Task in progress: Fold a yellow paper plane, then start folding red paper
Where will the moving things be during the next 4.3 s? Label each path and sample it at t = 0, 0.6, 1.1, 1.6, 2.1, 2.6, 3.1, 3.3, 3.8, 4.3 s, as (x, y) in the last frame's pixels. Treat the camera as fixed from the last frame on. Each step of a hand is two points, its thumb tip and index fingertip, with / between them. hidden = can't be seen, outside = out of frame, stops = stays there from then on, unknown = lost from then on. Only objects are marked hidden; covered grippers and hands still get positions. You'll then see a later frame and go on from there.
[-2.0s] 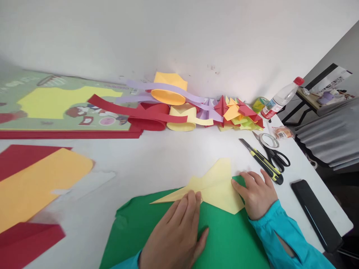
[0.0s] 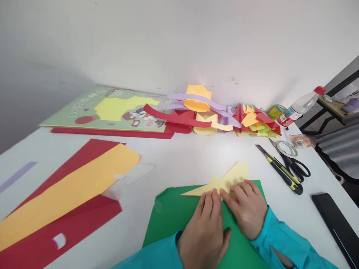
yellow paper plane: (222, 183) (221, 183) (221, 184) (222, 184) (228, 195) (238, 224) (232, 226) (229, 228) stops
left hand: (229, 226)/(223, 198) (223, 219)/(220, 196) (217, 220)/(209, 198) (206, 195)/(199, 193) (207, 203)/(210, 198) (242, 205)/(235, 179) (242, 208)/(235, 189) (242, 197)/(233, 194) (242, 192)/(235, 195) (239, 190)/(234, 192)
right hand: (230, 197)/(221, 191) (224, 199)/(218, 191) (225, 201)/(217, 191) (221, 202)/(217, 192) (225, 199)/(228, 184) (232, 200)/(239, 178) (229, 213)/(227, 204) (229, 206)/(230, 206) (223, 207)/(230, 208) (222, 207)/(226, 209)

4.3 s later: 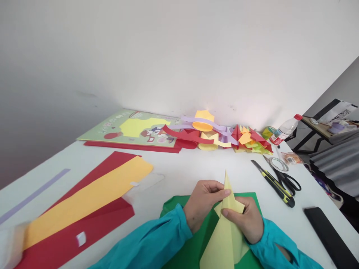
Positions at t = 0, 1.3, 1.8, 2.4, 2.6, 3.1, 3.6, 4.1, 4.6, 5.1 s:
left hand: (235, 192)/(232, 196) (229, 180)/(227, 186) (227, 179)/(225, 184) (225, 178)/(225, 182) (226, 178)/(226, 182) (225, 179)/(225, 181) (223, 178)/(223, 183) (229, 179)/(228, 180) (238, 203)/(228, 203) (234, 191)/(229, 197)
right hand: (222, 210)/(225, 215) (220, 217)/(222, 220) (219, 218)/(223, 221) (220, 218)/(224, 222) (220, 219)/(223, 222) (220, 220)/(224, 223) (220, 221)/(224, 223) (221, 217)/(222, 220) stops

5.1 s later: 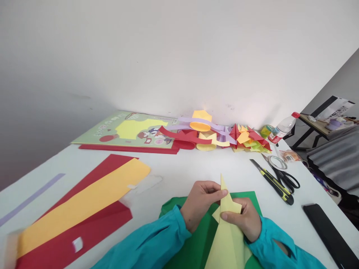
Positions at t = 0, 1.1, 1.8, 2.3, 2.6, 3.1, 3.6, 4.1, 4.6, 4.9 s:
left hand: (232, 190)/(228, 197) (232, 202)/(223, 203) (234, 213)/(224, 207) (233, 196)/(224, 204) (233, 194)/(225, 203) (230, 190)/(225, 198) (228, 186)/(227, 192) (227, 183)/(225, 191) (225, 181)/(225, 185) (224, 180)/(225, 186)

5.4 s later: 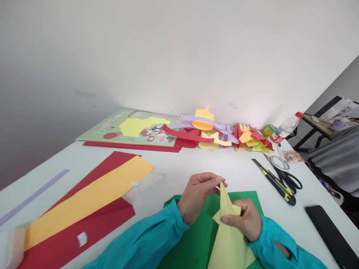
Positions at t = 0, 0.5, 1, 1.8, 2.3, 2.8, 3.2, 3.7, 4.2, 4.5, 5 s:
left hand: (224, 177)/(225, 184) (230, 188)/(222, 193) (227, 181)/(223, 187) (225, 179)/(223, 184) (228, 183)/(222, 185) (230, 187)/(223, 188) (232, 192)/(222, 192) (231, 200)/(224, 196) (232, 207)/(226, 202) (235, 210)/(224, 205) (235, 205)/(226, 204)
right hand: (221, 220)/(229, 223) (221, 219)/(231, 222) (221, 219)/(229, 223) (221, 219)/(229, 223) (221, 220)/(228, 223) (222, 220)/(228, 223) (222, 219)/(230, 222) (222, 217)/(230, 220) (223, 216)/(228, 219) (223, 215)/(230, 218) (224, 212)/(229, 216)

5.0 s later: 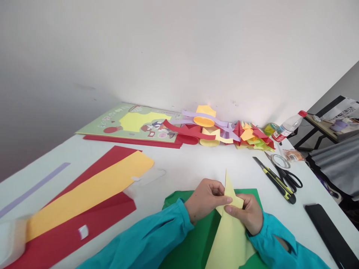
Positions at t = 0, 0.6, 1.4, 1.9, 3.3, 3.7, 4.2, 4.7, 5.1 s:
yellow paper plane: (229, 225) (231, 222) (231, 221) (231, 222) (237, 209) (239, 210) (241, 210) stops
left hand: (237, 202)/(227, 201) (239, 206)/(229, 202) (238, 206)/(232, 207) (240, 199)/(233, 199) (228, 223)/(227, 219) (226, 224)/(227, 219) (225, 227)/(229, 221) stops
right hand: (225, 209)/(230, 212) (230, 202)/(227, 199) (234, 198)/(229, 197) (229, 210)/(226, 202) (256, 215)/(250, 209) (258, 214)/(251, 209) (256, 212)/(252, 208) (255, 210)/(253, 207) (258, 210)/(255, 207)

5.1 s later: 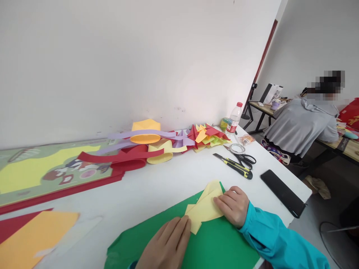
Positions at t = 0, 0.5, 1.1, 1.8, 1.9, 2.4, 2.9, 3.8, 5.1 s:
yellow paper plane: (203, 208) (204, 210) (204, 210) (200, 200) (198, 203) (197, 205) (191, 203) (186, 203) (188, 203)
left hand: (183, 239)/(192, 227) (183, 241)/(194, 224) (182, 241)/(193, 225) (178, 215)/(183, 200) (177, 216)/(180, 198) (172, 220)/(179, 210) (185, 224)/(187, 225) (197, 221)/(199, 218) (201, 234)/(205, 221)
right hand: (218, 201)/(214, 200) (219, 201)/(215, 199) (220, 203)/(214, 198) (218, 198)/(223, 176) (214, 200)/(218, 179) (212, 202)/(214, 182) (208, 215)/(205, 202) (209, 216)/(201, 213) (207, 213)/(210, 215)

